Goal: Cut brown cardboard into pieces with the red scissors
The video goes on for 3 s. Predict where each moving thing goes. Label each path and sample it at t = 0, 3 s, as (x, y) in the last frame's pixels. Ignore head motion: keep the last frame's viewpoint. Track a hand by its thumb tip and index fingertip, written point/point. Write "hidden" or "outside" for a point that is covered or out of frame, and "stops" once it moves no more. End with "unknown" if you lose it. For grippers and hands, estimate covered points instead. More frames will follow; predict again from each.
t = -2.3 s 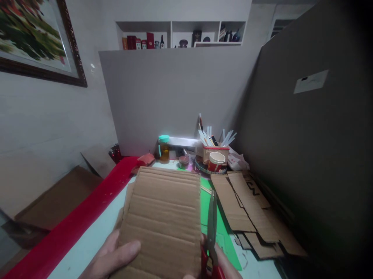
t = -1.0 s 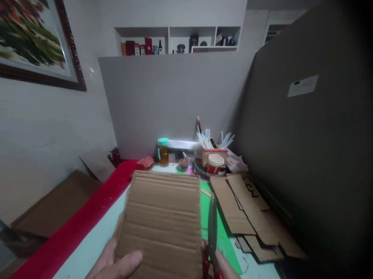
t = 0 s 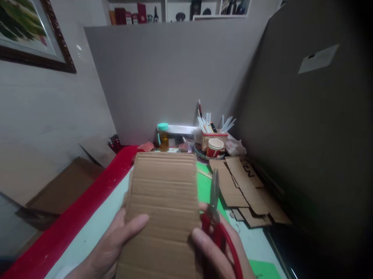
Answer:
red-handled scissors: (214, 217) (229, 198)
stack of rectangular brown cardboard pieces: (163, 215) (188, 204)
left hand: (149, 210)/(147, 192) (164, 229)/(172, 234)
right hand: (197, 221)/(194, 205) (205, 206)/(219, 215)

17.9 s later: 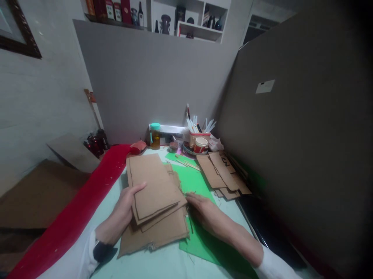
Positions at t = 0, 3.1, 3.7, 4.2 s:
small green paper sheet: (211, 250) (211, 250) (200, 255) (231, 249)
right hand: (192, 208)/(180, 204) (234, 204)/(223, 200) (199, 274)/(193, 243) (256, 244)/(236, 223)

